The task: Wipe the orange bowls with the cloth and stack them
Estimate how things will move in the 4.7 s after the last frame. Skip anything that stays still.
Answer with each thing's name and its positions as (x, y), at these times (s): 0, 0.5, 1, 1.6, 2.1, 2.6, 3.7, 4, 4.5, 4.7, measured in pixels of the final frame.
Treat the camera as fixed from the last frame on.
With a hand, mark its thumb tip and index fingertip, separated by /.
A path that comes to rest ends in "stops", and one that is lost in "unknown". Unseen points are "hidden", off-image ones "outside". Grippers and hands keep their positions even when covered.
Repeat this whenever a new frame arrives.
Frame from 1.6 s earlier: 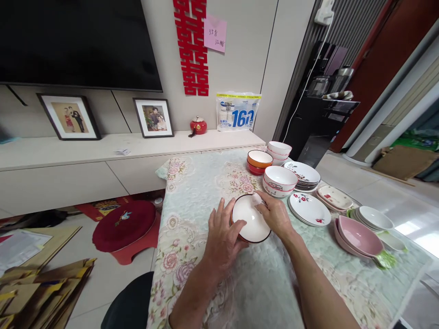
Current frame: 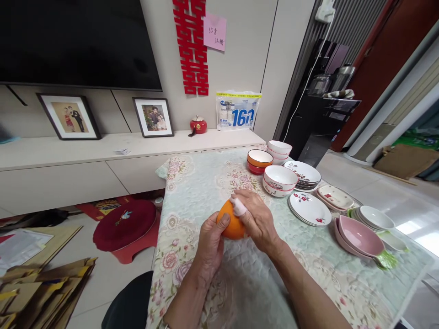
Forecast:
orange bowl with white interior: (232, 221) (248, 225) (248, 218) (238, 225) (232, 229) (250, 224) (246, 223) (242, 220) (236, 216) (237, 216)
small pale pink cloth: (238, 206) (259, 197) (263, 193) (240, 209) (235, 217) (264, 198) (255, 197) (223, 226) (248, 198) (225, 222)
left hand: (231, 214)/(233, 216) (247, 227)/(237, 233) (248, 236)/(241, 224) (251, 234)/(242, 229) (251, 234)/(244, 229) (254, 239)/(248, 229) (252, 237)/(245, 232) unknown
right hand: (241, 207)/(231, 199) (258, 195)/(252, 200) (261, 190)/(253, 194) (242, 210)/(233, 203) (237, 215)/(231, 213) (264, 195)/(263, 206) (255, 194)/(245, 202) (226, 221)/(220, 213) (248, 201)/(239, 194) (227, 221)/(221, 205)

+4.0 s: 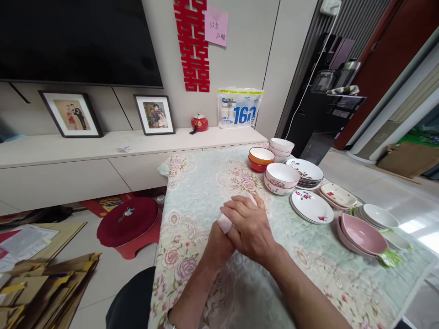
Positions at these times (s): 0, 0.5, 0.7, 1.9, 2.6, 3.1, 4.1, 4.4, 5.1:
orange bowl with white interior: (244, 217) (238, 213) (239, 214) (248, 218) (252, 224) (240, 232) (249, 220) (243, 217) (228, 210)
small pale pink cloth: (225, 223) (250, 196) (227, 219) (260, 192) (258, 197) (237, 217) (257, 196) (231, 220) (239, 213)
right hand: (228, 218)/(222, 210) (250, 198)/(241, 192) (229, 217)/(223, 202) (258, 188)/(254, 195) (255, 193)/(252, 206) (235, 213)/(231, 209) (255, 195)/(247, 197) (234, 216)/(228, 207) (237, 217)/(238, 217)

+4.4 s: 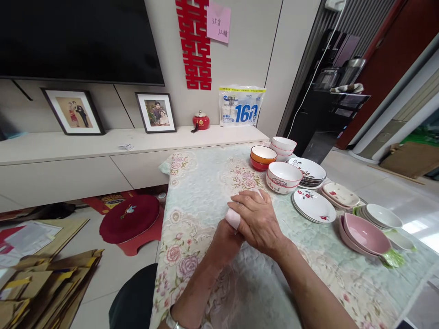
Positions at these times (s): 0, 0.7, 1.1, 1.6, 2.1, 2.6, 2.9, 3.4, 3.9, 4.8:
orange bowl with white interior: (245, 215) (230, 208) (242, 210) (228, 202) (253, 222) (261, 223) (255, 219) (249, 225) (256, 225) (251, 222)
small pale pink cloth: (233, 218) (241, 211) (257, 200) (231, 213) (264, 205) (274, 193) (266, 198) (248, 210) (269, 198) (234, 224)
left hand: (255, 226)/(253, 226) (234, 210)/(233, 203) (245, 215)/(244, 206) (237, 209)/(235, 202) (259, 239)/(252, 238) (253, 240)/(251, 236) (258, 238)/(254, 232) (256, 237)/(256, 234) (260, 242)/(251, 232) unknown
right hand: (236, 215)/(230, 205) (239, 215)/(240, 215) (257, 201)/(251, 195) (234, 219)/(222, 209) (262, 202)/(254, 205) (271, 189)/(264, 198) (261, 195)/(252, 192) (250, 209)/(240, 202) (263, 194)/(270, 207) (236, 220)/(227, 207)

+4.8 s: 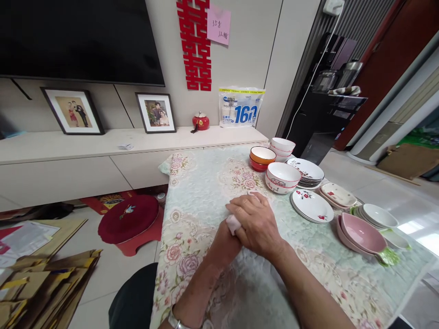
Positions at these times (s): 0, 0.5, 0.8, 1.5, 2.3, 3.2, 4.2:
orange bowl with white interior: (250, 222) (247, 220) (237, 218) (226, 205) (232, 205) (247, 207) (245, 205)
small pale pink cloth: (233, 223) (253, 203) (245, 213) (246, 202) (252, 199) (262, 197) (263, 203)
right hand: (235, 219)/(227, 207) (251, 199)/(244, 193) (243, 212)/(234, 193) (244, 199)/(239, 186) (252, 197)/(247, 190) (259, 194)/(253, 196) (261, 204)/(255, 190)

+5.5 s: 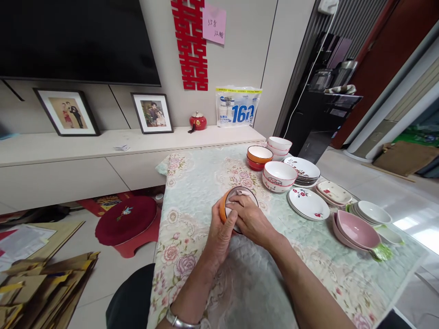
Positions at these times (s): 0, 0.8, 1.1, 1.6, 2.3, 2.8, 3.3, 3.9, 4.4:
orange bowl with white interior: (237, 205) (226, 203) stops
small pale pink cloth: (235, 203) (229, 203) (226, 211) (227, 205) (228, 214) (227, 203) stops
left hand: (234, 209)/(227, 197) (219, 203)/(212, 194) stops
right hand: (232, 213)/(224, 208) (234, 224)/(220, 224) (223, 225)/(217, 222) (232, 224)/(223, 228) (227, 223)/(224, 225) (232, 224)/(224, 228) (231, 224)/(220, 226) (233, 224)/(225, 228) (233, 224)/(223, 229)

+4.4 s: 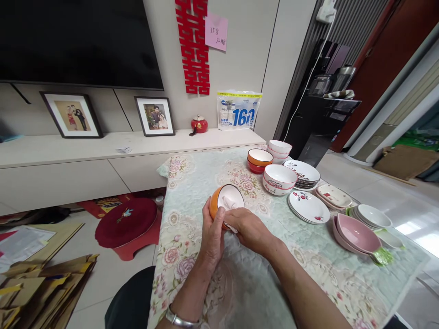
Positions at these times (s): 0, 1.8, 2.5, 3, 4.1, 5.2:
orange bowl with white interior: (227, 204) hidden (242, 220) hidden (239, 213) (229, 214)
small pale pink cloth: (228, 205) (238, 200) (253, 193) (223, 205) hidden hidden
right hand: (233, 227)/(224, 231) (244, 221)/(229, 219) (260, 190)/(246, 191) (224, 229)/(215, 225) (245, 201)/(245, 197) (236, 213)/(233, 202)

